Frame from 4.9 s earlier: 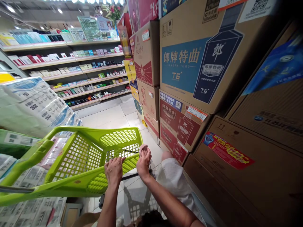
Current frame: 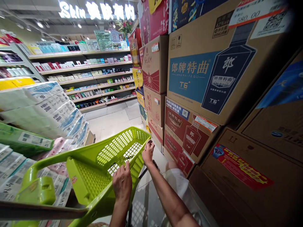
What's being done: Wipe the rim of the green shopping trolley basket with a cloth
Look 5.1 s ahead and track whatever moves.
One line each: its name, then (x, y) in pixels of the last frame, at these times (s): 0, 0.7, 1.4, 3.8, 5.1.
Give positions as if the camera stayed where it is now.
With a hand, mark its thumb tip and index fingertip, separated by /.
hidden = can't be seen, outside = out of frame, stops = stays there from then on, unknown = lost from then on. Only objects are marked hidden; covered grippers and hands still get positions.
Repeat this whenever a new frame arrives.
green shopping trolley: (95, 172) (95, 177) (93, 184) (99, 174) (91, 177)
pink cloth: (151, 144) (140, 151) (133, 158) (146, 153) (131, 155)
left hand: (124, 173)/(127, 164) (125, 174)/(128, 165) (114, 190)/(118, 176) (102, 193)/(113, 180) (109, 190)/(113, 179)
right hand: (146, 153)/(146, 144) (144, 158)/(139, 147) (140, 166)/(132, 155) (142, 155)/(141, 148) (131, 166)/(129, 157)

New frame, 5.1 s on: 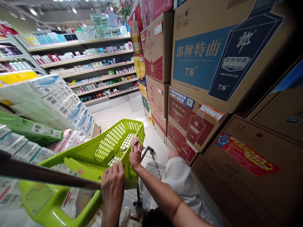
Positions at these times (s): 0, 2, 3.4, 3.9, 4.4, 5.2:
green shopping trolley: (99, 161) (96, 164) (87, 160) (81, 159) (76, 168) (93, 163)
pink cloth: (135, 143) hidden hidden (122, 153) (112, 136) (135, 143)
left hand: (117, 172)/(120, 163) (105, 179)/(74, 182) (100, 171)/(107, 164) (87, 173)/(93, 165) (104, 174)/(107, 165) (83, 181)/(82, 174)

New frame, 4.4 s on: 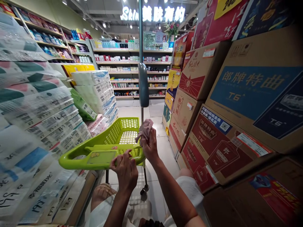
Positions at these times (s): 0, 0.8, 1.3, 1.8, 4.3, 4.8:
green shopping trolley: (114, 144) (124, 145) (127, 142) (133, 138) (129, 140) (127, 141)
pink cloth: (145, 129) (161, 143) (152, 139) (150, 129) (144, 126) (145, 129)
left hand: (131, 158)/(133, 152) (116, 156)/(114, 151) (126, 156)/(126, 149) (125, 150)/(128, 153) unknown
right hand: (143, 137)/(141, 131) (160, 152)/(155, 149) (152, 145)/(149, 141) (150, 134)/(150, 135) (148, 129)/(147, 129) (147, 132)/(144, 131)

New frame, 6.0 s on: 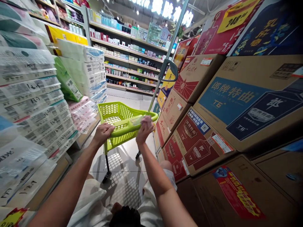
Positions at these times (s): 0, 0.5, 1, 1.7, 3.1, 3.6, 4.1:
green shopping trolley: (124, 123) (124, 126) (126, 131) (126, 131) (127, 134) (128, 131) (126, 134)
pink cloth: (147, 122) (139, 126) (136, 128) (147, 123) (165, 135) (166, 134) (167, 132)
left hand: (114, 127)/(111, 134) (120, 128)/(118, 134) (128, 133)/(124, 141) (124, 127)/(125, 130) (134, 127)/(135, 134) (133, 127)/(135, 135) (134, 128)/(136, 136)
right hand: (143, 125)/(143, 122) (137, 133)/(136, 127) (142, 131)/(137, 128) (148, 128)/(144, 125) (159, 137)/(162, 131) unknown

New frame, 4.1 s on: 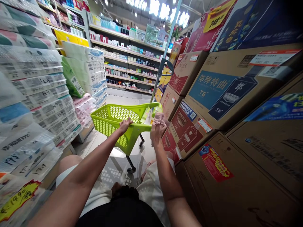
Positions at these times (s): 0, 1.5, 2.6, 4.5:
green shopping trolley: (124, 123) (123, 126) (123, 129) (130, 126)
pink cloth: (160, 120) hidden (148, 124) (158, 132)
left hand: (131, 118)/(134, 126) (137, 131)/(135, 134) (127, 129)/(126, 133) (123, 131)/(122, 136)

